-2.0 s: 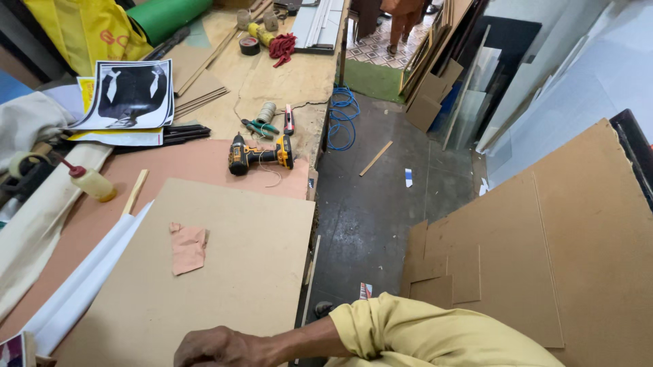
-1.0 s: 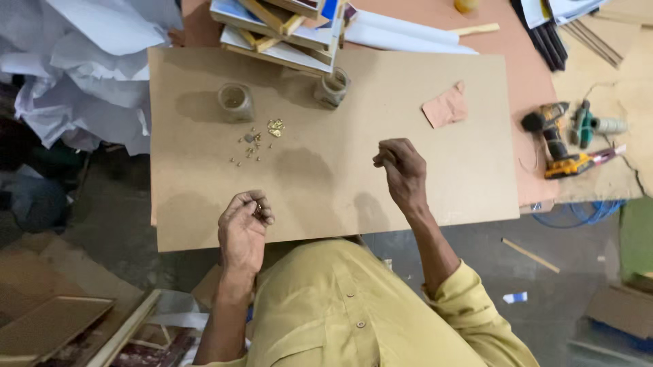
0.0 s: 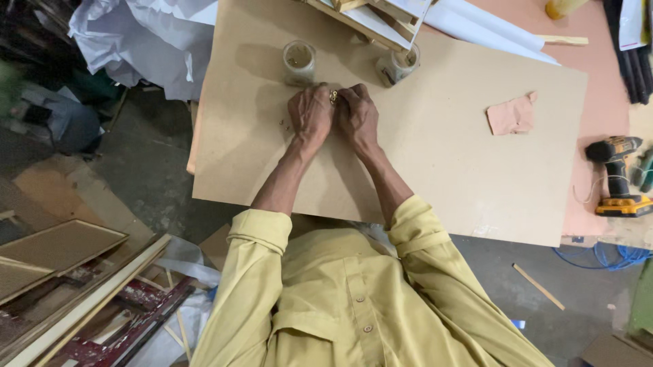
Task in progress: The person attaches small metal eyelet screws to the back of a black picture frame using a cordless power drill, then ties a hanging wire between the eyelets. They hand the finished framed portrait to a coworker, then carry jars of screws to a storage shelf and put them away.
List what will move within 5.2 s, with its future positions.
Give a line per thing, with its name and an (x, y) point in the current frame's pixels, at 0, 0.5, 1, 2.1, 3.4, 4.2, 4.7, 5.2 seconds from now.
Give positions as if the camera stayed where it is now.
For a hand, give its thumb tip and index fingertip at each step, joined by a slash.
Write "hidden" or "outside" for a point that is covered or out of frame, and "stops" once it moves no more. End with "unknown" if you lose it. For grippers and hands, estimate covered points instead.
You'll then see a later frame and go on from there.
clear glass jar of screws: (299, 62) (299, 62) (299, 62) (299, 62) (299, 62) (299, 62) (299, 62) (279, 64)
labelled glass jar of brass hangers: (398, 64) (398, 64) (398, 64) (413, 80) (429, 98) stops
bunch of brass hanger plates: (334, 97) (315, 118) (329, 103) hidden hidden hidden hidden hidden
bunch of small screws: (303, 112) (303, 112) (303, 112) (303, 112) hidden (306, 109) (324, 111) (343, 113)
left hand: (326, 95)/(327, 92) (309, 108)/(308, 106) (321, 90)/(323, 101) (403, 85)/(396, 82) (343, 90)/(344, 85) (293, 107)/(295, 92) (252, 123)/(248, 110) (296, 83)/(252, 47)
right hand: (341, 99)/(338, 93) (358, 108)/(356, 103) (346, 102)/(339, 96) (399, 94)/(432, 60) (533, 272)/(544, 276) (319, 109)/(314, 87) (289, 125)/(293, 91) (349, 134)/(326, 118)

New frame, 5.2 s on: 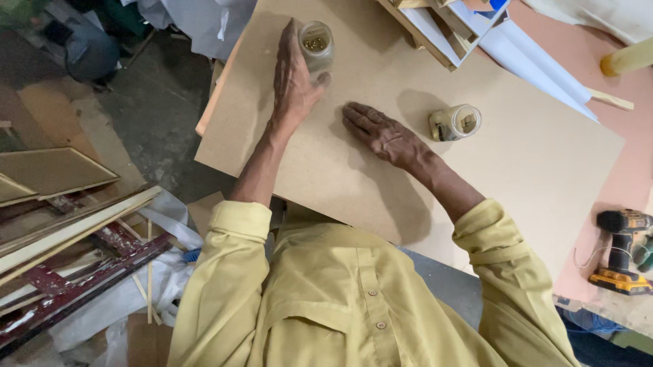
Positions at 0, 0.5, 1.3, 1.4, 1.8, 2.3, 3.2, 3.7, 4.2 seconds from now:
clear glass jar of screws: (315, 48) (347, 89) (343, 82) (343, 83) (359, 106) (372, 107) (368, 94) stops
bunch of small screws: (369, 117) (389, 125) hidden hidden hidden hidden hidden hidden hidden
left hand: (327, 72)/(292, 22) (343, 111)/(336, 67) (347, 102)/(330, 62) (347, 105)/(330, 65) (358, 129)/(346, 90) (366, 126)/(362, 87) (359, 199)/(361, 197) (377, 91)/(374, 90) (361, 109)/(362, 76)
right hand: (367, 139)/(348, 116) (384, 116)/(380, 109) (371, 149)/(368, 121) (383, 157)/(371, 134) (394, 153)/(386, 145) (396, 111)/(393, 102) (392, 183)/(383, 167) (392, 208)/(381, 191) (397, 150)/(395, 140)

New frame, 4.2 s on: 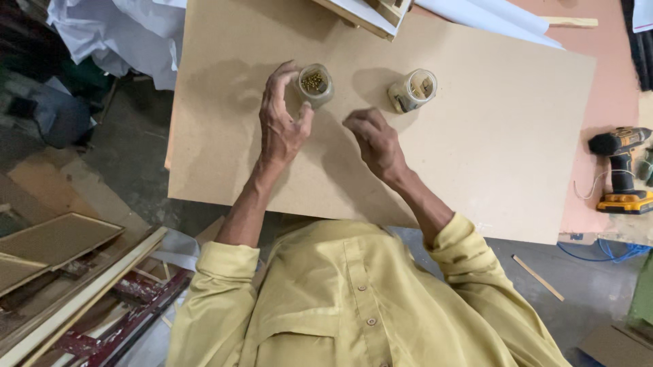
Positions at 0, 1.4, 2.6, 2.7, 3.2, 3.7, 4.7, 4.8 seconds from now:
clear glass jar of screws: (314, 86) (533, 215) (608, 330) (600, 325) (556, 328) (556, 333) (556, 342) (554, 342)
labelled glass jar of brass hangers: (412, 91) (599, 255) (587, 241) (581, 239) (558, 225) (621, 295) (537, 327) (535, 329)
left hand: (307, 101)/(295, 69) (546, 240)/(578, 204) (629, 341)/(614, 326) (620, 337)/(605, 322) (572, 338)/(557, 323) (619, 333)/(618, 317) (566, 348)/(547, 332) (566, 349)/(546, 332)
right hand: (354, 132)/(347, 123) (559, 256)/(599, 241) (573, 244)/(572, 226) (569, 241)/(568, 225) (547, 229)/(551, 212) (617, 295)/(609, 277) (518, 178)/(530, 153) (520, 179)/(533, 155)

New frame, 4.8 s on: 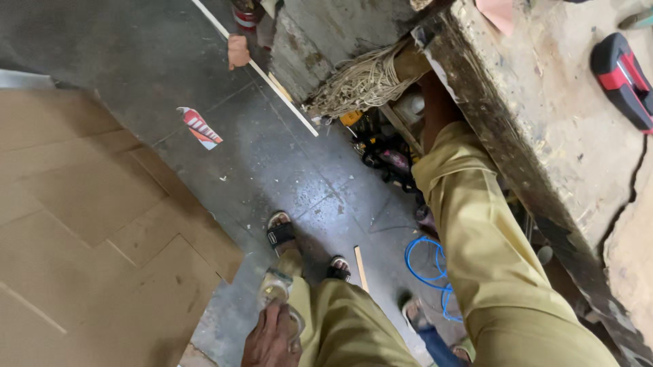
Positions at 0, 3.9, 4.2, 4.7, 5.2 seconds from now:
clear glass jar of screws: (292, 324) (402, 316) outside outside outside
labelled glass jar of brass hangers: (276, 288) (394, 243) (369, 319) outside outside
dusty yellowish jar: hidden hidden hidden (421, 255) (441, 225)
dusty clear jar: hidden hidden hidden (447, 288) (461, 252)
left hand: (295, 339)/(287, 303) (413, 345)/(396, 279) outside/(382, 347) outside outside
right hand: (407, 59)/(447, 26) outside unknown

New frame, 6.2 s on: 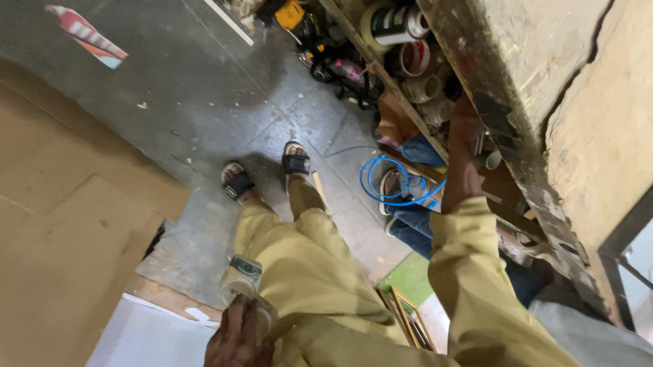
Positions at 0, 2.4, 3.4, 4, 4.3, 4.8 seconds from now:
clear glass jar of screws: (261, 317) (251, 299) (253, 299) stops
labelled glass jar of brass hangers: (241, 279) (227, 263) (235, 258) (240, 256) stops
left hand: (265, 338)/(251, 302) (246, 301)/(239, 279) (258, 314)/(248, 276) stops
right hand: (469, 76)/(491, 68) outside (406, 61)/(441, 34) (422, 34)/(455, 10) (450, 74)/(480, 60) (443, 72)/(468, 60)

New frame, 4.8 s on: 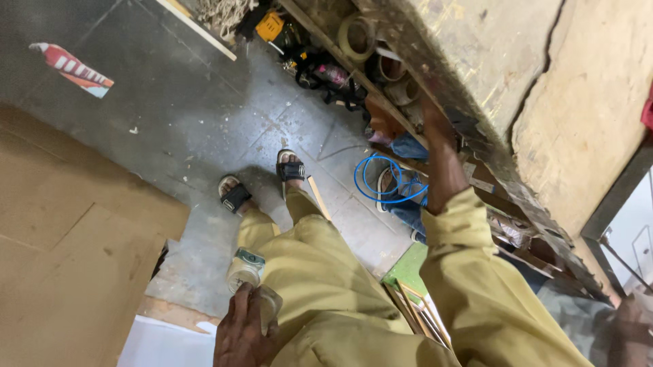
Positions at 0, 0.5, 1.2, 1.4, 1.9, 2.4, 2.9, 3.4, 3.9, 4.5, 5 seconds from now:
black and white spray can: (368, 34) (368, 34) (368, 34) (368, 34) (368, 34) (365, 35) (377, 37) (378, 36) (397, 69) (409, 84) hidden
beige tape roll: (357, 37) (357, 37) (357, 37) (357, 37) (357, 37) (352, 38) (356, 39) (355, 37) (382, 69) (394, 84) hidden
right hand: (423, 74)/(445, 60) (389, 31)/(407, 10) (383, 69)/(389, 65) (375, 56)/(377, 60) (412, 69)/(425, 59) (386, 32)/(400, 19) (401, 35)/(410, 27) (392, 30)/(400, 26) (415, 61)/(418, 59) (421, 112)/(423, 113) (386, 100)/(391, 93)

